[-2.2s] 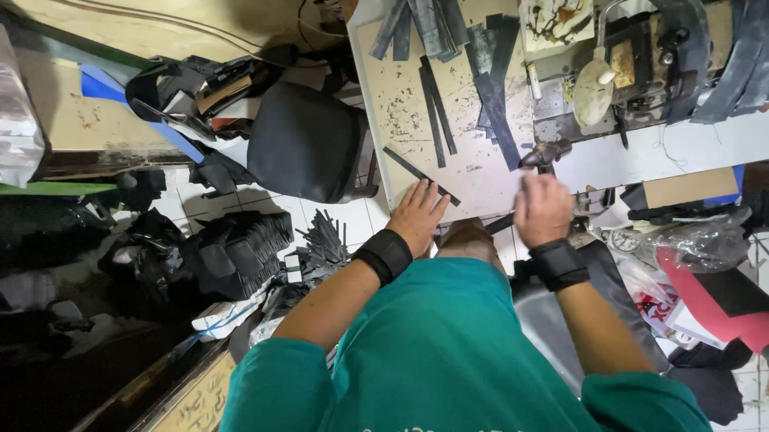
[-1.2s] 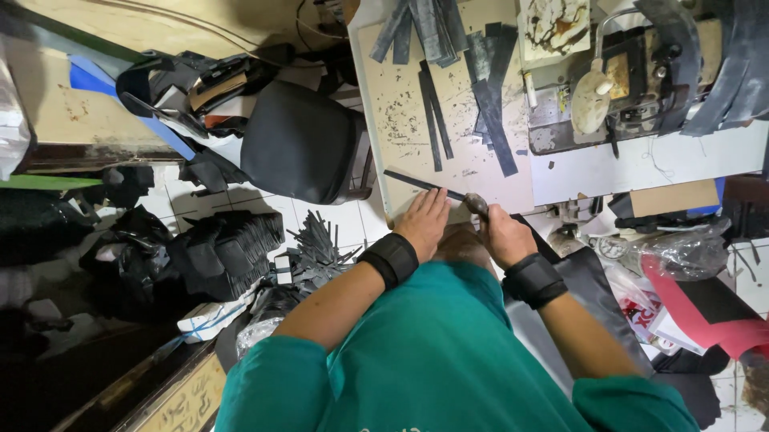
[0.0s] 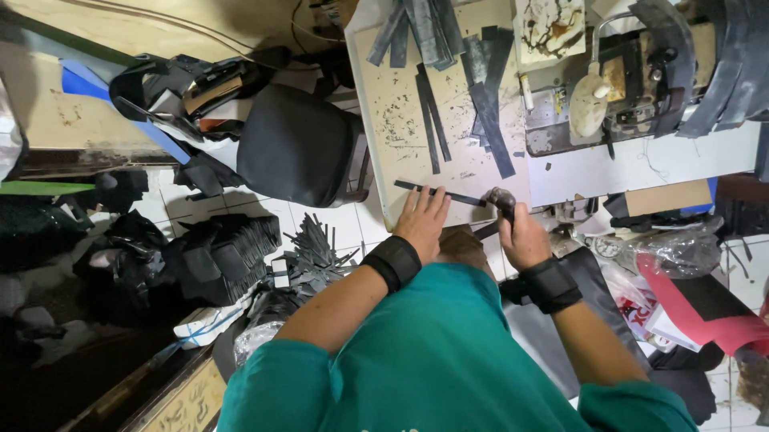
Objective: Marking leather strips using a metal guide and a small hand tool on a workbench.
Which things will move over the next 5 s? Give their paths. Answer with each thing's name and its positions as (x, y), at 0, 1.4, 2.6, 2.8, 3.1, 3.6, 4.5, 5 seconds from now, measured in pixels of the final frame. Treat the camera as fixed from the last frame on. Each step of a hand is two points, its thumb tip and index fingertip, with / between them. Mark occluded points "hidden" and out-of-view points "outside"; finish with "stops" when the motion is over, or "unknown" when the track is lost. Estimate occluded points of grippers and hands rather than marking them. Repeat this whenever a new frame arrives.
metal hammer with dark handle: (506, 209) (468, 202) (439, 196) (430, 196) (428, 197) (418, 194) (456, 205) (485, 215)
narrow folded black leather strip: (440, 193) (443, 193) (451, 193) (449, 194) (452, 197) (450, 196) (458, 200) (458, 200)
left hand: (436, 239)/(448, 199) (417, 233)/(423, 196) (416, 237)/(419, 205) (416, 238)/(419, 204) (414, 237)/(412, 208) (409, 241)/(407, 220) (411, 239)/(418, 196) (408, 241)/(417, 198)
right hand: (504, 218)/(512, 217) (469, 218)/(477, 209) (440, 208)/(445, 200) (437, 210)/(441, 198) (434, 210)/(440, 198) (418, 205)/(429, 198) (456, 221)/(464, 209) (485, 230)/(492, 220)

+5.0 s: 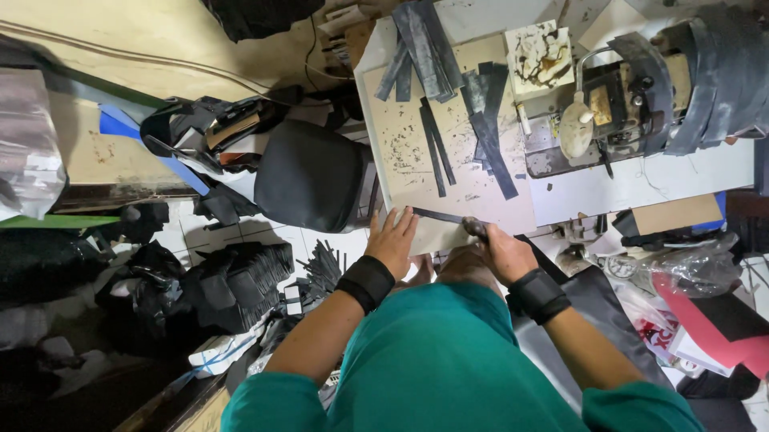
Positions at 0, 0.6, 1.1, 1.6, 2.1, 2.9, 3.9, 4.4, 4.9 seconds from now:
metal hammer with dark handle: (482, 233) (504, 237) (557, 198) (562, 208) stops
narrow folded black leather strip: (454, 218) (455, 219) (449, 218) (449, 218) (444, 219) (447, 151) stops
wide dark grey leather strip: (495, 157) (495, 157) (495, 157) (495, 157) (495, 157) (495, 157) (490, 148) (489, 150) (486, 189)
left hand: (408, 258)/(415, 217) (408, 260)/(415, 218) (407, 252)/(408, 218) (409, 251)/(408, 217) (408, 248)/(407, 214) (410, 254)/(410, 219) (413, 258)/(414, 224) (417, 257)/(418, 224) (425, 247)/(434, 215)
right hand: (482, 247)/(489, 238) (503, 248)/(511, 242) (553, 205)/(567, 197) (505, 222)/(507, 214) (475, 232)/(477, 220) (498, 185)/(505, 175) (502, 184)/(510, 168) (492, 187)/(506, 173) (489, 211)/(488, 204)

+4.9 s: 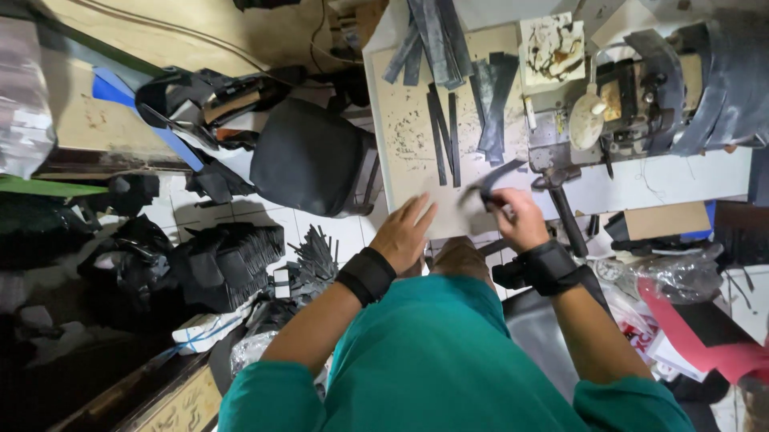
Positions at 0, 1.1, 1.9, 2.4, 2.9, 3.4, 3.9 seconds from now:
wide dark grey leather strip: (490, 182) (441, 226) (439, 221) (434, 226) (419, 226) (421, 230) (423, 222)
left hand: (425, 237)/(436, 205) (419, 231)/(426, 228) (413, 229)/(416, 229) (413, 228)/(414, 230) (416, 215)/(414, 220) (425, 215)/(424, 222) (425, 220)/(425, 224)
right hand: (490, 206)/(490, 198) (449, 228)/(444, 221) (443, 225)/(436, 218) (437, 226)/(431, 223) (438, 218)/(431, 213) (442, 225)/(434, 216) (442, 220)/(438, 219)

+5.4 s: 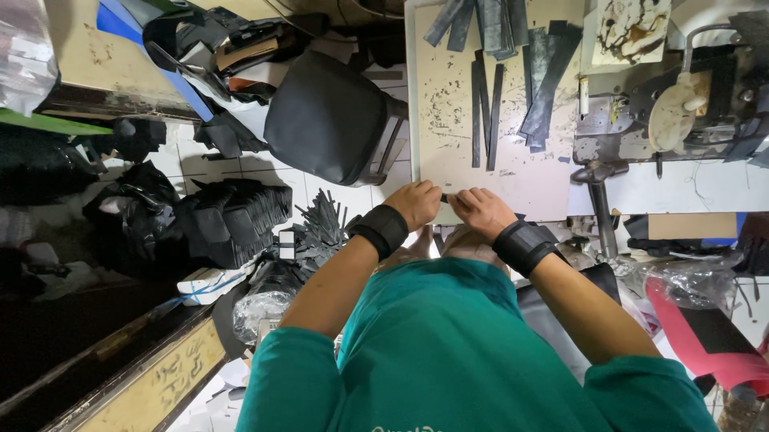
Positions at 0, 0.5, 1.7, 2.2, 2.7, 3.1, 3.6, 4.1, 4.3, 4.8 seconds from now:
left hand: (435, 198)/(429, 204) (434, 198)/(429, 203) (427, 200)/(430, 197) (432, 198)/(443, 186) (422, 194)/(437, 178) (422, 197)/(440, 179) (427, 196)/(442, 181) (425, 199)/(445, 180) (427, 199)/(445, 181) (426, 204)/(451, 182)

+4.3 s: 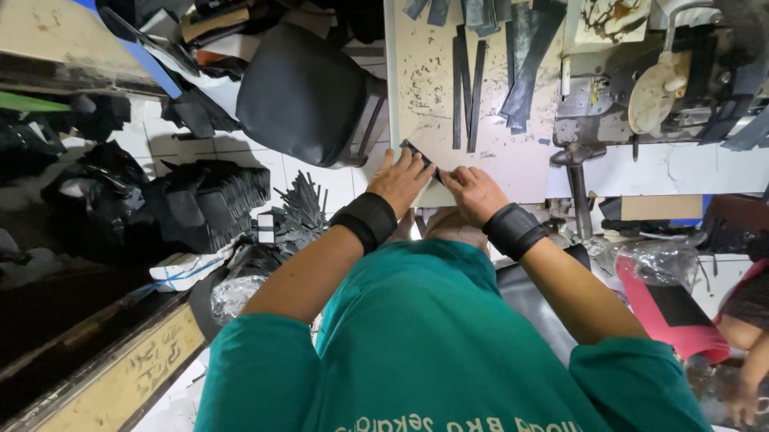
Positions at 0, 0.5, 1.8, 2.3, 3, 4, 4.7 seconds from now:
left hand: (414, 183)/(432, 164) (413, 188)/(439, 165) (421, 190)/(440, 168) (419, 193)/(445, 172) (422, 197)/(447, 176) (428, 203)/(453, 180) (434, 207)/(459, 183)
right hand: (450, 187)/(441, 174) (452, 188)/(442, 179) (454, 191)/(446, 178) (460, 198)/(451, 182) (460, 203)/(456, 189) (463, 202)/(462, 196) (472, 212)/(469, 203)

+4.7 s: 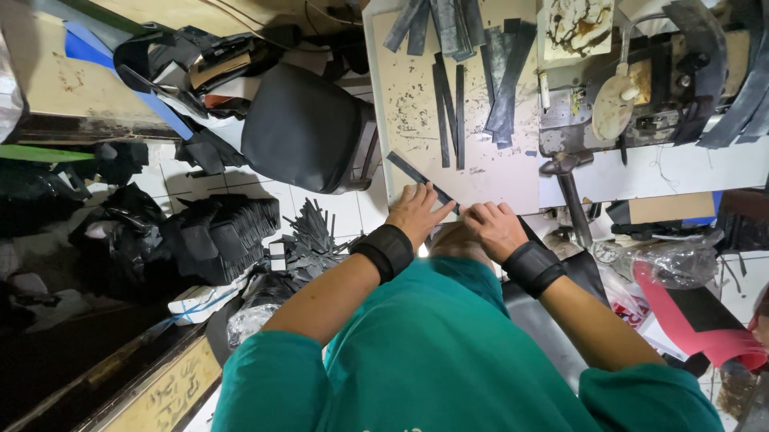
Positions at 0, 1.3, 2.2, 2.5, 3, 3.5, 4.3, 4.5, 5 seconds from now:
metal hammer with dark handle: (571, 192) (566, 182) (489, 206) (483, 203) (461, 199) (442, 194) (414, 182) stops
wide dark grey leather strip: (424, 182) (438, 189) stops
left hand: (432, 224)/(454, 199) (440, 230)/(458, 194) (437, 231)/(455, 195) (437, 229)/(450, 200) (415, 222)/(422, 190) (419, 227)/(426, 195) (408, 224)/(408, 201) (408, 229)/(410, 199) (406, 237)/(404, 209)
right hand: (470, 226)/(467, 218) (558, 189)/(572, 176) (488, 215)/(488, 197) (482, 213)/(482, 194) (462, 209)/(463, 191) (445, 204)/(448, 187) (418, 192)/(423, 174) (416, 189)/(420, 171) (415, 195)/(420, 176)

